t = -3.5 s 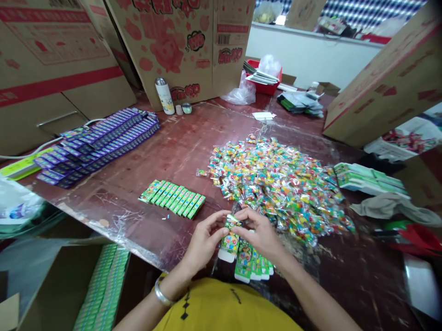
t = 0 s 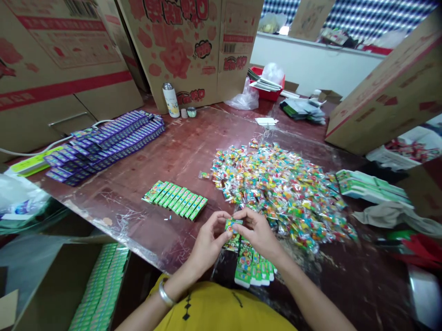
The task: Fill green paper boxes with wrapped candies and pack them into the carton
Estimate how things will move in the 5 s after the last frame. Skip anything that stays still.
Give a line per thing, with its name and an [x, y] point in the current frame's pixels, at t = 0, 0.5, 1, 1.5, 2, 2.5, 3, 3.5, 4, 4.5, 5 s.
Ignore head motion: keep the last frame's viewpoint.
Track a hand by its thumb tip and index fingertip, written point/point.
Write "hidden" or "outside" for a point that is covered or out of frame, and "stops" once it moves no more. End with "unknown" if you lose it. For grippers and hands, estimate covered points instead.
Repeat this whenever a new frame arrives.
green paper candy box: [233, 234] [208, 206] [204, 211] stops
green paper candy box: [244, 262] [244, 262] [251, 247] [236, 228] [241, 237] [239, 225] [240, 235] [236, 237] [233, 241] [225, 250] [234, 241]
left hand: [233, 232]/[232, 219] [225, 226]/[223, 202] [249, 269]/[247, 229] [237, 231]/[243, 213] [243, 253]/[249, 229] [238, 226]/[241, 221] [239, 235]/[241, 219] [234, 233]/[232, 221] [232, 237]/[234, 216] [226, 242]/[228, 227] [228, 232]/[222, 226]
right hand: [233, 227]/[234, 220] [253, 230]/[249, 231] [254, 226]/[257, 231] [243, 238]/[237, 234] [244, 244]/[242, 242] [245, 228]/[250, 230] [245, 224]/[245, 221] [240, 223]/[244, 226] [237, 217]/[242, 225] [231, 232]/[232, 234] [251, 199]/[252, 194]

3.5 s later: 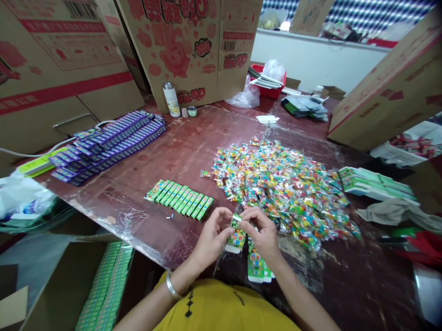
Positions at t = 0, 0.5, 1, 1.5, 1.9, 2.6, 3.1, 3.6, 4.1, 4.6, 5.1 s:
green paper candy box: [237, 234] [234, 237] [227, 246] [235, 238] [229, 219] [237, 219] [238, 226] [237, 226] [232, 224] [214, 208] [206, 210]
green paper candy box: [256, 263] [256, 263] [256, 263] [256, 263] [256, 263] [256, 263] [256, 263] [256, 263] [256, 263] [256, 263] [258, 254]
left hand: [235, 230]/[232, 218] [233, 234]/[235, 214] [227, 239]/[229, 225] [229, 229]/[223, 224] [230, 232]/[232, 221] [238, 228]/[239, 218] [241, 234]/[239, 217] [237, 230]/[232, 206] [233, 224]/[230, 207] [215, 212]/[213, 208] [256, 270]/[253, 232]
right hand: [241, 220]/[244, 223] [238, 215]/[243, 222] [232, 230]/[232, 231] [252, 197]/[252, 192] [258, 195]/[257, 193] [244, 209]/[242, 212] [243, 216]/[241, 219] [239, 214]/[242, 212] [231, 244]/[232, 208] [237, 228]/[238, 207] [257, 250]/[254, 234]

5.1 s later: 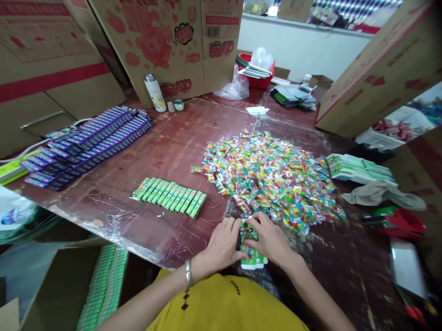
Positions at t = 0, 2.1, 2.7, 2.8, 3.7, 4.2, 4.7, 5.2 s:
green paper candy box: [249, 244] [230, 224] [234, 228] [234, 231] [231, 227] [232, 220] [239, 219] [239, 214]
wrapped candy: hidden hidden hidden hidden hidden [266, 198] [252, 205] hidden
left hand: [249, 259]/[245, 223] [237, 231]/[233, 203] [234, 228]/[232, 210] [235, 228]/[231, 210] [230, 224]/[228, 211] [229, 227]/[230, 218] [238, 229]/[240, 217] [239, 224]/[235, 205]
right hand: [250, 240]/[246, 225] [243, 214]/[247, 202] [244, 213]/[244, 210] [242, 212]/[245, 213] [233, 242]/[230, 209] [268, 200]/[264, 201] [259, 200]/[255, 203] [250, 205]/[240, 204]

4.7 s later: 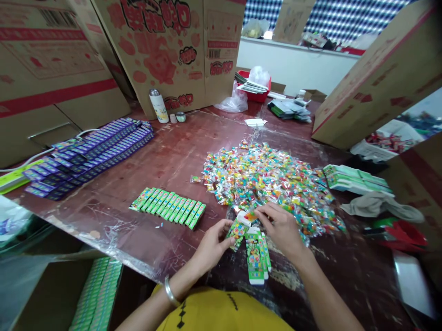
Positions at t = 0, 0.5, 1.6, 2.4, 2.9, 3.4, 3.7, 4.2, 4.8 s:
green paper candy box: [238, 231] [238, 226] [233, 239] [232, 239] [201, 207] [202, 217] stops
green paper candy box: [255, 257] [255, 257] [255, 257] [255, 257] [255, 257] [242, 250] [233, 248] [236, 238] [245, 242]
left hand: [237, 241]/[239, 228] [238, 236]/[234, 216] [231, 250]/[228, 223] [232, 239]/[231, 222] [210, 220]/[214, 212] [240, 255]/[239, 234] [233, 258]/[228, 227] [236, 249]/[232, 224] [238, 241]/[242, 237]
right hand: [258, 212]/[254, 215] [248, 217]/[239, 215] [237, 227]/[242, 225] [234, 256]/[234, 222] [250, 236]/[251, 223] [249, 249]/[256, 253] [237, 239]/[238, 230] [241, 223]/[244, 229] [242, 235]/[246, 233]

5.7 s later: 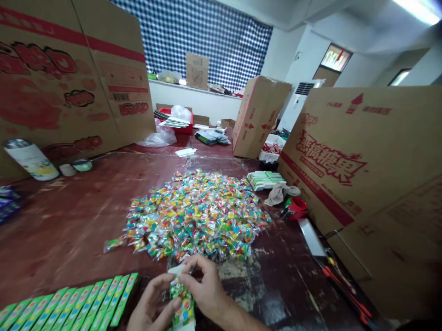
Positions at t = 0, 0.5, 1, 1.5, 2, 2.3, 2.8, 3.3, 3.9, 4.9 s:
green paper candy box: [182, 300] [161, 329] [153, 323] [140, 325] [145, 314] [153, 310] [135, 312] [140, 326] outside [126, 299]
green paper candy box: outside outside outside outside outside outside outside outside outside [168, 323]
wrapped candy: hidden hidden hidden hidden [191, 242] [174, 276] hidden hidden hidden hidden
right hand: [181, 280]/[184, 275] [174, 283]/[182, 285] outside/[162, 290] [177, 269]/[180, 262] [188, 243]/[187, 246] [179, 265]/[177, 272] [173, 283]/[168, 275] [165, 287]/[171, 283] [169, 285]/[173, 294] [186, 292]/[186, 280]

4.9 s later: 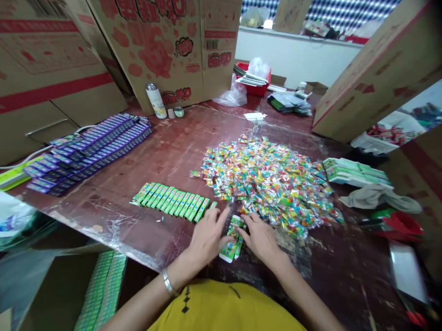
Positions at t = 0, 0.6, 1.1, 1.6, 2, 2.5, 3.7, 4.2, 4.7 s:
green paper candy box: [212, 208] [212, 217] stops
green paper candy box: [231, 238] [235, 227] [228, 240] [229, 227] [231, 239] [228, 241] [223, 225] [221, 227] [227, 224]
left hand: [227, 232]/[227, 207] [240, 244]/[236, 217] [237, 245]/[241, 236] [230, 226]/[223, 210] [234, 239]/[235, 223] [231, 238]/[228, 225] [221, 235]/[219, 218] [218, 235]/[220, 222] [225, 234]/[229, 224]
right hand: [240, 228]/[241, 220] [244, 213]/[244, 219] [239, 235]/[242, 233] [237, 222]/[237, 223] [240, 224]/[237, 228] [234, 223]/[238, 224] [241, 211]/[240, 202] [243, 211]/[245, 212] [235, 210]/[236, 214]

